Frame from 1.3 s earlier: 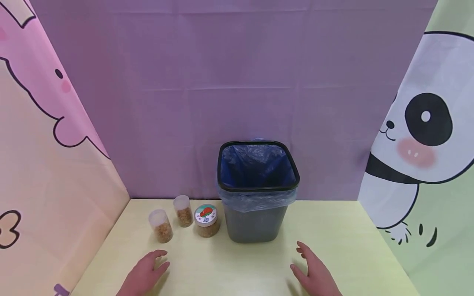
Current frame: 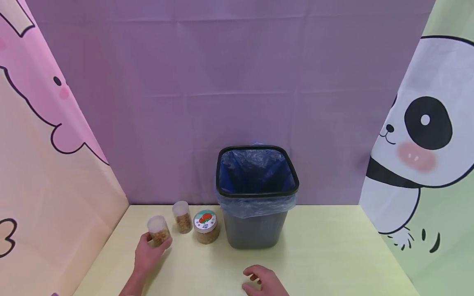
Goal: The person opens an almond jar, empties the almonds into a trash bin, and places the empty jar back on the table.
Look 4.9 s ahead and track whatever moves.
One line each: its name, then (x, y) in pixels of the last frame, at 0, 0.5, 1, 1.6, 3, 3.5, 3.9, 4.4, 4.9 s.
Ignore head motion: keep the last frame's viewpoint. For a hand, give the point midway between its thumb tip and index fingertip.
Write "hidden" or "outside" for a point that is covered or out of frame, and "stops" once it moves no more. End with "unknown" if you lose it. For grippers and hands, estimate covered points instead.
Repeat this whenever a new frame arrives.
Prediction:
clear plastic almond jar: (159, 233) (159, 233) (159, 234) (159, 236) (190, 235) (206, 236) (220, 240) (235, 250) (241, 256)
translucent jar lid: (156, 223) (156, 223) (155, 224) (157, 226) (194, 224) (219, 226) (236, 232) (252, 244) (259, 251)
left hand: (157, 234) (159, 232) (159, 234) (161, 237) (187, 236) (199, 237) (210, 241) (224, 251) (231, 256)
right hand: (237, 277) (233, 285) (238, 281) (254, 276) (265, 239) (256, 230) (253, 232) (252, 240) (250, 249)

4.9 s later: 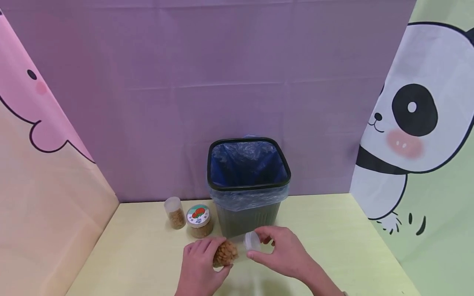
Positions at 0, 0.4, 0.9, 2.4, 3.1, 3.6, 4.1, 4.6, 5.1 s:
clear plastic almond jar: (235, 249) (236, 247) (237, 247) (239, 254) (235, 256) (237, 258) stops
translucent jar lid: (253, 243) (256, 242) (258, 239) (260, 248) (256, 251) stops
left hand: (225, 250) (223, 248) (222, 248) (224, 254) (221, 256) (222, 259) stops
right hand: (244, 242) (249, 240) (250, 237) (249, 246) (252, 237) (249, 249) (249, 248) (254, 245) (249, 251)

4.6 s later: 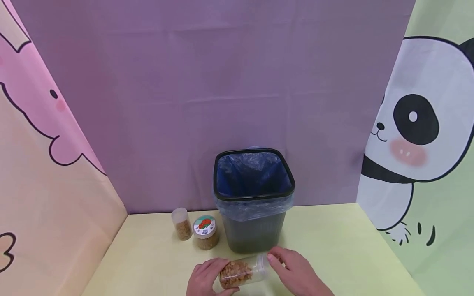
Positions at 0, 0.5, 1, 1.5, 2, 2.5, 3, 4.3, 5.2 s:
clear plastic almond jar: (243, 271) (241, 270) (242, 273) (239, 273) (239, 275) (239, 276) (239, 278) (236, 280) (236, 280)
translucent jar lid: (264, 266) (262, 264) (263, 267) (261, 268) (261, 268) (260, 270) (261, 272) stops
left hand: (228, 270) (227, 270) (227, 275) (225, 273) (224, 276) (224, 276) (224, 278) (222, 280) (221, 281)
right hand: (260, 254) (255, 260) (257, 262) (259, 262) (252, 266) (254, 259) (255, 270) (255, 271) (250, 269)

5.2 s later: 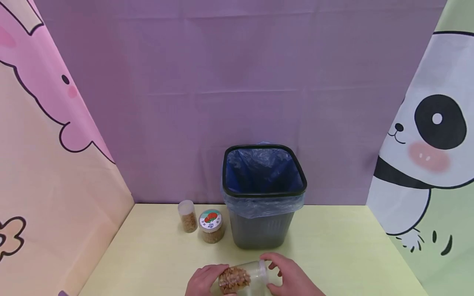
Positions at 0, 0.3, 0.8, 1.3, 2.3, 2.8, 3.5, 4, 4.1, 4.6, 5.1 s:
translucent jar lid: (264, 273) (268, 273) (278, 264) (291, 260) (322, 244) (337, 235) (340, 232) stops
right hand: (256, 267) (258, 269) (268, 259) (280, 256) (311, 239) (327, 232) (332, 230) (331, 233) (332, 233) (326, 210) (312, 181)

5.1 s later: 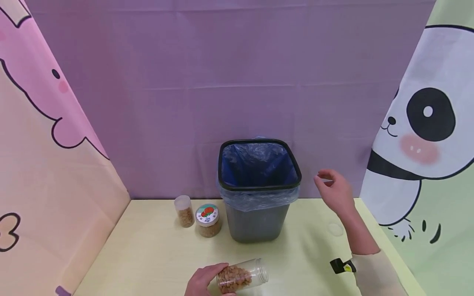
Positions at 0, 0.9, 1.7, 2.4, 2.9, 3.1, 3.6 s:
clear plastic almond jar: (241, 276) (241, 278) (218, 247) (204, 188) (199, 152) (210, 153) (224, 157)
left hand: (225, 276) (223, 277) (202, 250) (185, 195) (180, 157) (190, 156) (205, 158)
right hand: (307, 175) (286, 166) stops

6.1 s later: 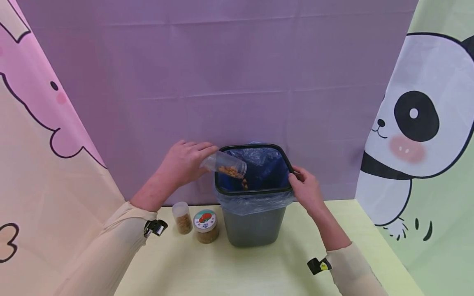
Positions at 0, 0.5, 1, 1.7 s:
clear plastic almond jar: (224, 164) (224, 166) (229, 162) (241, 155)
left hand: (209, 161) (211, 159) (218, 149) (234, 138)

